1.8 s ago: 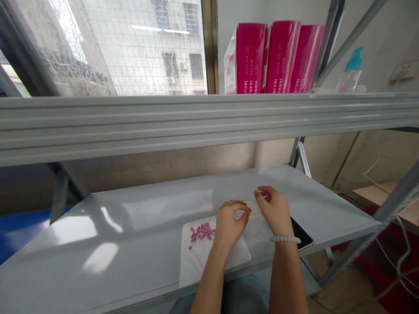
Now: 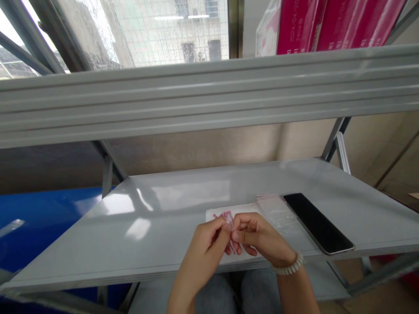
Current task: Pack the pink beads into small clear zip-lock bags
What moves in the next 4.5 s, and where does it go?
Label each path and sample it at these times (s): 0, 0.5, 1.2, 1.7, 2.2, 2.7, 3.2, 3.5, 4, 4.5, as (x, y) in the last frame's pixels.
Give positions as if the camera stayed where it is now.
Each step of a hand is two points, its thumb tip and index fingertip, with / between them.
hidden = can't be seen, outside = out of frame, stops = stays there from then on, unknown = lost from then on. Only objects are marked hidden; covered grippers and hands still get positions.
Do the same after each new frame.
small clear zip-lock bag: (227, 230) (222, 241) (222, 250) (222, 268) (235, 273) (235, 273) (234, 271) (234, 271) (232, 269) (226, 274)
left hand: (235, 224)/(235, 246) (211, 245)/(209, 261) (230, 249)/(229, 225) (227, 260)/(218, 241) (241, 264)/(229, 249) (242, 264)/(230, 248) (239, 261)/(228, 246) (240, 261)/(228, 247) (239, 260)/(228, 248) (229, 266)/(222, 253)
right hand: (230, 238)/(237, 240) (232, 242)/(238, 246) (232, 232)/(243, 243) (244, 227)/(245, 230) (236, 243)/(236, 243) (239, 230)/(239, 231) (239, 223)/(235, 225) (237, 228)/(235, 230) (235, 249)/(232, 248) (215, 235)/(211, 233)

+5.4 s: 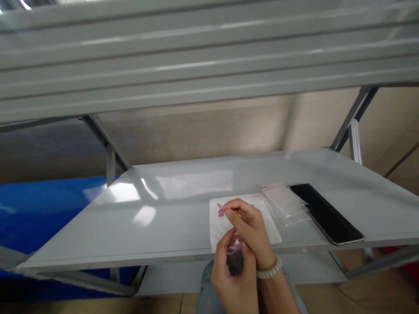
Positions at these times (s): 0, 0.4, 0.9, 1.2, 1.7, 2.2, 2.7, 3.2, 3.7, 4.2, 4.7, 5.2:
small clear zip-lock bag: (235, 256) (229, 265) (235, 277) (253, 292) (259, 304) outside outside (253, 306) (262, 310) (254, 255) (242, 239) (226, 232)
left hand: (241, 246)/(232, 236) (233, 248)/(227, 242) (239, 265)/(236, 257) (241, 269)/(249, 268) (254, 270)/(261, 269) (246, 280)/(258, 271) (243, 281)/(256, 272) (247, 286)/(257, 276) (263, 308)/(268, 290) (278, 261)/(272, 232) (248, 217)/(263, 218) (231, 231)/(239, 220)
right hand: (228, 214)/(225, 215) (262, 208)/(259, 210) (306, 209)/(303, 212) (309, 208)/(306, 209) (322, 209)/(316, 212) (380, 234)/(377, 230) (388, 274)/(387, 285) outside outside (273, 244)/(267, 242) (255, 215)/(257, 233) (249, 204)/(243, 214)

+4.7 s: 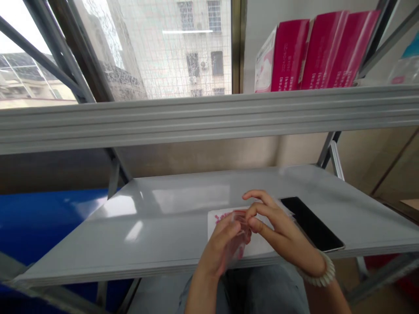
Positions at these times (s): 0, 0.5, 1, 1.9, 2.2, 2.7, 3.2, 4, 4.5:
small clear zip-lock bag: (237, 239) (225, 236) (224, 243) (229, 236) (233, 230) (232, 247) (233, 246) (210, 246) (193, 258)
left hand: (242, 220)/(254, 223) (228, 233)/(235, 226) (235, 242)/(227, 225) (238, 240)/(224, 213) (226, 231)/(225, 219) (226, 236)/(228, 245) (227, 237)/(229, 245) (197, 232)/(197, 239) (193, 245)/(193, 250)
right hand: (247, 219)/(249, 235) (243, 211)/(238, 220) (250, 223)/(250, 227) (230, 234)/(232, 236) (238, 222)/(242, 217) (230, 241)/(232, 240) (233, 237)/(238, 241) (218, 229)/(220, 232) (195, 243)/(199, 249)

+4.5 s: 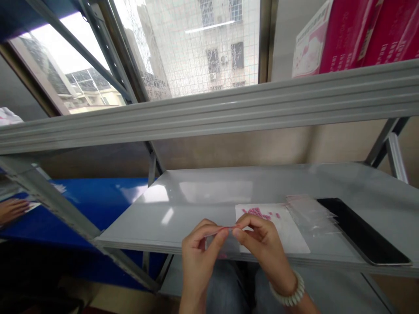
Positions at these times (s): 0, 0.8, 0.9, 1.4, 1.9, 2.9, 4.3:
small clear zip-lock bag: (227, 243) (222, 226) (221, 224) stops
small clear zip-lock bag: hidden hidden hidden hidden (306, 212) (255, 216) (268, 244)
left hand: (228, 231)/(229, 236) (221, 208)/(220, 212) (221, 207)/(219, 210) (246, 208)/(246, 199) (299, 208)/(308, 208) (239, 209)/(228, 200) (286, 268)/(273, 218)
right hand: (231, 230)/(234, 236) (229, 207)/(226, 212) (229, 207)/(226, 210) (273, 195)/(265, 194) (318, 203)/(305, 198) (272, 221)/(274, 229) (278, 241)/(285, 250)

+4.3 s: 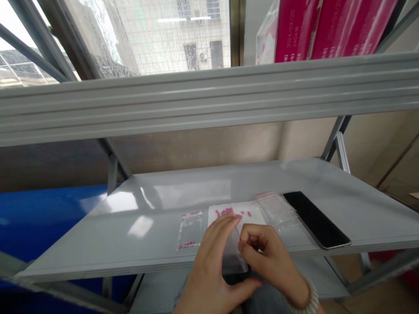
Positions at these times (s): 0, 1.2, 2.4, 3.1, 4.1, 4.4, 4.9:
small clear zip-lock bag: (232, 250) (225, 249) (233, 267) stops
left hand: (251, 273)/(237, 222) (233, 246)/(226, 227) (238, 264)/(234, 244) (240, 260)/(231, 244) (239, 259)/(232, 245) stops
right hand: (242, 246)/(249, 255) (238, 237)/(231, 242) (251, 223)/(243, 221) (241, 223)/(240, 225) (253, 210)/(247, 211) (251, 208)/(246, 210) (236, 228)/(237, 233)

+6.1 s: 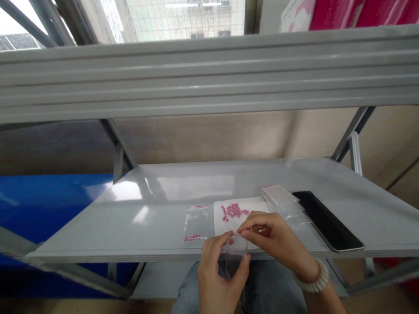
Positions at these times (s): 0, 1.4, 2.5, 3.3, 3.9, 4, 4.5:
small clear zip-lock bag: (236, 256) (237, 258) (235, 258) (246, 270) (243, 277) (243, 276) (245, 273)
left hand: (239, 252)/(234, 236) (241, 254)/(237, 238) (239, 254)/(235, 238) (234, 256)/(238, 261) (240, 263)/(243, 274) (238, 261)/(241, 272) (235, 259)/(235, 270)
right hand: (240, 231)/(239, 236) (250, 215)/(248, 218) (240, 255)/(238, 249) (250, 249)/(251, 248) (244, 264)/(247, 269) (244, 263)/(247, 268) (244, 259)/(249, 264)

